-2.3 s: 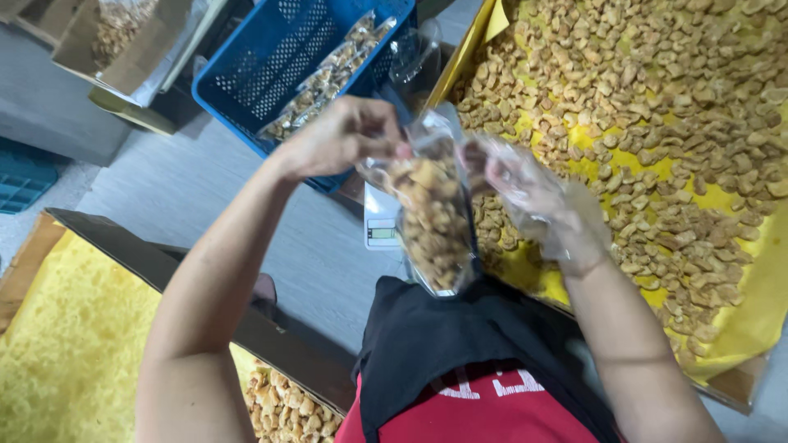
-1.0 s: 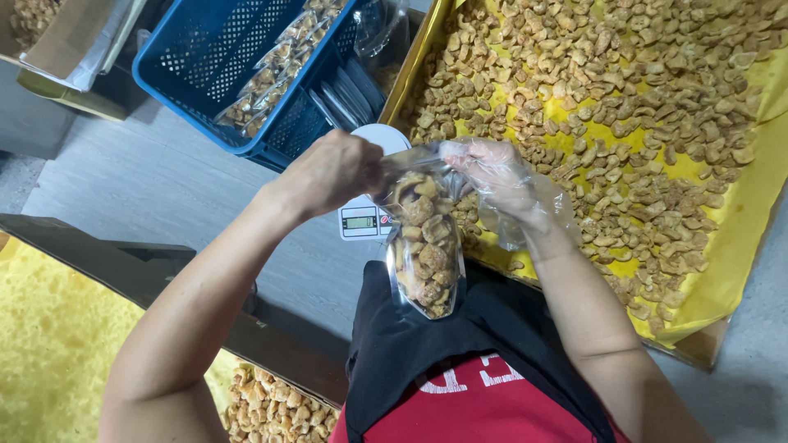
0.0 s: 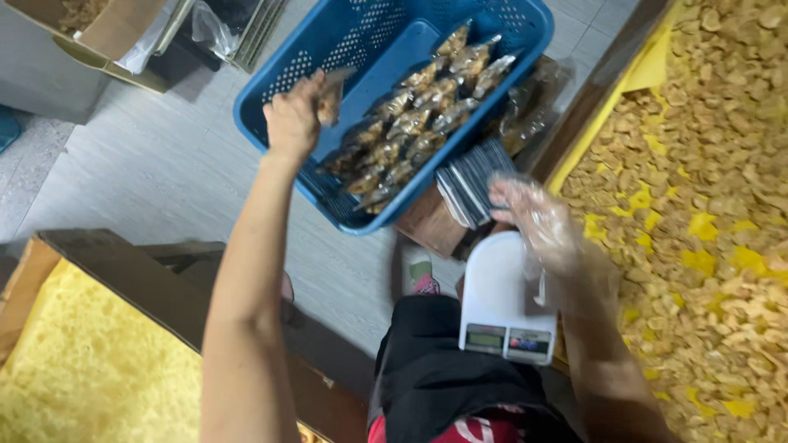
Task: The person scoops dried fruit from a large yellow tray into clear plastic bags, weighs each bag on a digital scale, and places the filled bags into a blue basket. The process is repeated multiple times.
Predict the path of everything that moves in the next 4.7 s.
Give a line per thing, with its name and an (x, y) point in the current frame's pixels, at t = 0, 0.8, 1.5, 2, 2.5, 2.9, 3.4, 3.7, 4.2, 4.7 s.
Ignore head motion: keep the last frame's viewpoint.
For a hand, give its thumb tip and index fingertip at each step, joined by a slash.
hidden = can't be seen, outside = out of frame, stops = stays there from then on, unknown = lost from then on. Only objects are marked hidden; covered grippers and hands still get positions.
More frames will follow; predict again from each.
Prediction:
clear plastic bag of dried fruit: (327, 98) (312, 153) (312, 153) (312, 153) hidden hidden hidden hidden hidden hidden
clear plastic stand-up pouch: hidden hidden (399, 202) (409, 230) (410, 434) outside outside outside outside outside
left hand: (309, 105)/(320, 77) (416, 220)/(420, 232) (406, 215)/(407, 214) (404, 237)/(409, 239) (426, 426)/(427, 429) outside outside outside outside outside
right hand: (513, 198)/(502, 184) (527, 200)/(519, 192) (489, 197)/(480, 195) (491, 209)/(479, 205) outside outside outside outside outside outside

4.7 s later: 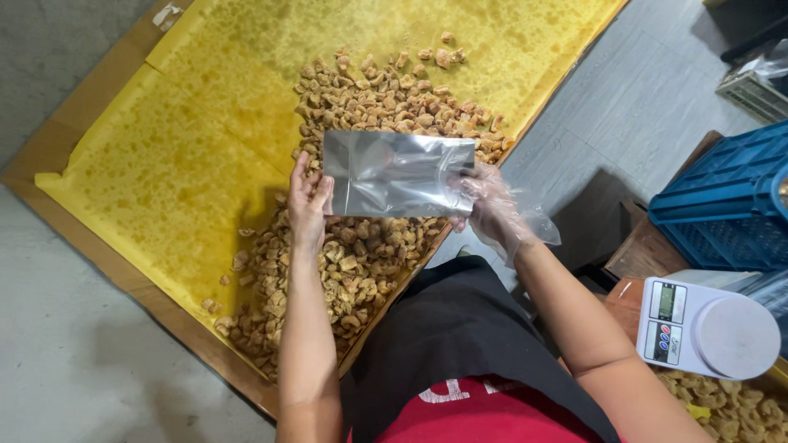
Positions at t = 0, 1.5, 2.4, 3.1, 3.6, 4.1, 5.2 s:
clear plastic stand-up pouch: (398, 174) (408, 176) (415, 180) (421, 184) (441, 187) (456, 173) (393, 86)
left hand: (328, 182)/(307, 159) (354, 185)/(359, 185) (361, 180)/(370, 174) (362, 182)/(361, 174) (380, 191)/(385, 184) (371, 172)/(381, 174) (384, 87)/(391, 64)
right hand: (453, 177)/(445, 176) (452, 185)/(445, 185) (452, 184)/(445, 191) (465, 184)/(456, 184) (501, 195)/(491, 194) (521, 179)/(511, 171) (423, 153)/(414, 116)

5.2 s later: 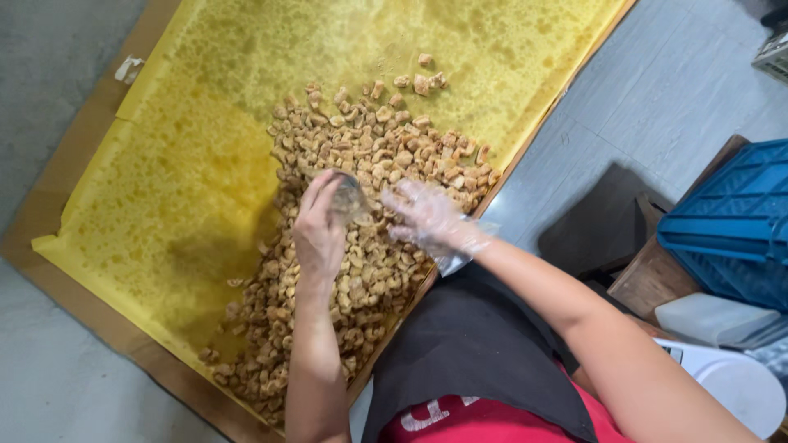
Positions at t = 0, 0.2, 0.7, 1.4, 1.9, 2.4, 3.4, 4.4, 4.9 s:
clear plastic stand-up pouch: (347, 201) (353, 180) (353, 160) (362, 165) (422, 123) (435, 118) (390, 128) (384, 140) (388, 132)
handful of dried fruit: hidden hidden hidden (431, 117) (454, 67) (444, 94) hidden hidden hidden
left hand: (337, 202)/(342, 177) (331, 200)/(334, 163) (333, 179)/(328, 144) (353, 180)/(339, 160) (442, 135)/(409, 99) (442, 136)/(415, 93) (384, 152)/(381, 111) (369, 165)/(364, 141) (373, 157)/(369, 134)
right hand: (395, 234)/(382, 194) (420, 225)/(389, 196) (491, 117)/(496, 113) (441, 77)/(416, 100) (493, 27)/(450, 41) (461, 63)/(463, 42) (485, 40)/(486, 44) (456, 105)/(452, 114) (448, 105)/(452, 102)

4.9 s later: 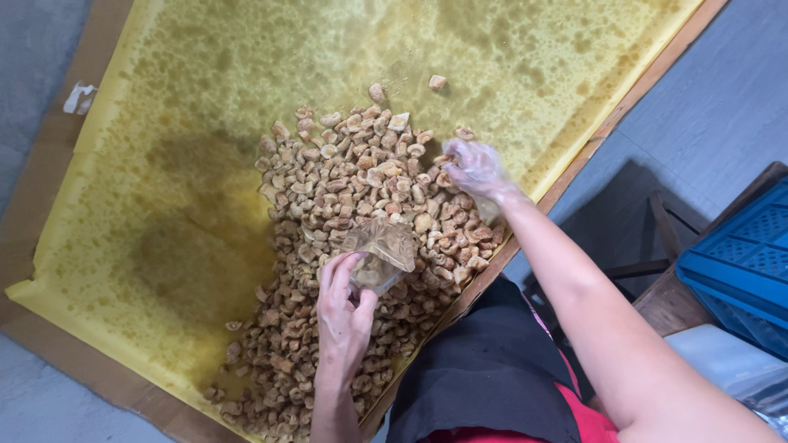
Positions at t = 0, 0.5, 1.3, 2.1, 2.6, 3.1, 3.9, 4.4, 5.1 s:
clear plastic stand-up pouch: (379, 253) (393, 250) (385, 251) (374, 261) (374, 268) (371, 274) (404, 244) (400, 234) (389, 270)
handful of dried fruit: hidden hidden hidden hidden hidden (412, 199) (411, 233) hidden hidden
left hand: (365, 290)/(358, 256) (372, 285)/(367, 249) (370, 289)/(360, 251) (358, 302)/(347, 261) (358, 306)/(347, 266) (359, 311)/(343, 269) (419, 258)/(374, 223) (400, 267)/(380, 231) (373, 312)/(365, 263)
right hand: (442, 162)/(446, 153) (530, 121)/(525, 120) (450, 221)/(438, 217) (487, 220)/(472, 191) (471, 187)/(476, 199) (427, 196)/(423, 197) (446, 218)/(397, 198) (455, 170)/(463, 155) (451, 156)/(450, 156)

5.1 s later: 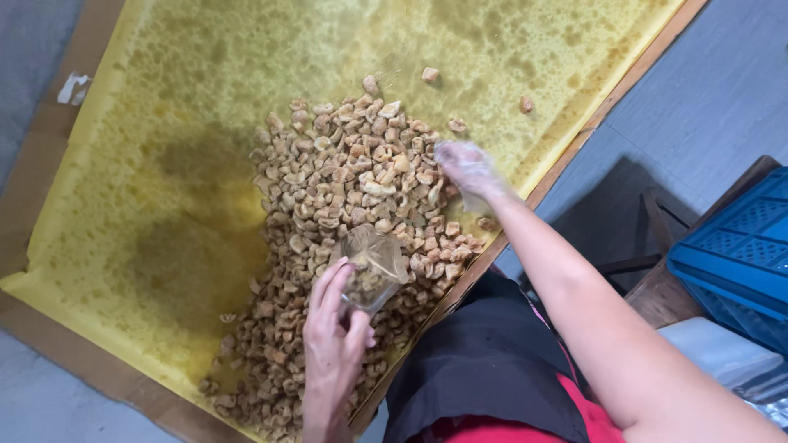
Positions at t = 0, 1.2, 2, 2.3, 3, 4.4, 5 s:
clear plastic stand-up pouch: (371, 269) (373, 240) (363, 250) (357, 252) (353, 272) (372, 270) (388, 260)
reddish dried fruit piece: hidden (468, 151) (520, 99) (546, 74) stops
left hand: (354, 311)/(347, 262) (355, 282)/(351, 233) (346, 290)/(336, 246) (341, 291)/(330, 247) (336, 315)/(331, 263) (364, 285)/(356, 239) (371, 276)/(369, 237)
right hand: (439, 156)/(438, 156) (483, 149)/(468, 133) (563, 74)/(576, 65) (427, 127)/(433, 105) (453, 244)/(422, 224) (429, 208)/(412, 197) (454, 188)/(442, 191)

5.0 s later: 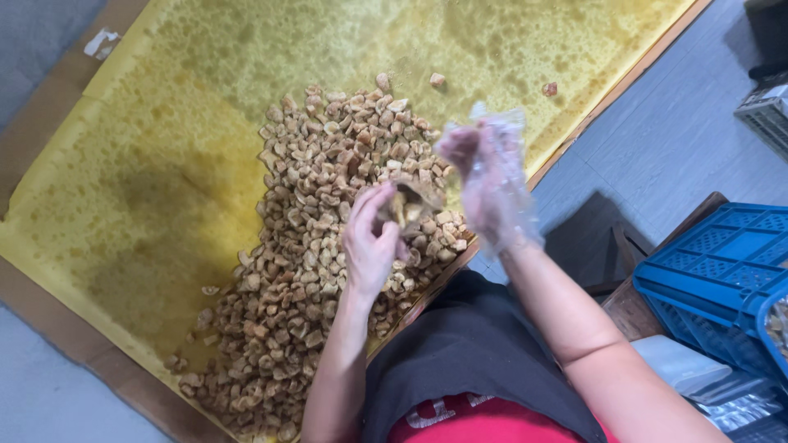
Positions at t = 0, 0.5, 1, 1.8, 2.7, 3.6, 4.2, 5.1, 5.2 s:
clear plastic stand-up pouch: (408, 206) (386, 218) (382, 211) (400, 187) (392, 205) (731, 370) outside outside outside
left hand: (389, 219)/(393, 181) (371, 227)/(377, 179) (369, 223)/(370, 183) (385, 181)/(389, 136) (378, 210)/(388, 169) (773, 413)/outside outside outside outside
right hand: (484, 131)/(471, 136) (483, 158)/(479, 151) (444, 156)/(448, 157) (447, 130)/(446, 125) (491, 161)/(495, 143) (694, 429)/(702, 416) outside (711, 419)/(740, 413) (719, 433)/(739, 425)

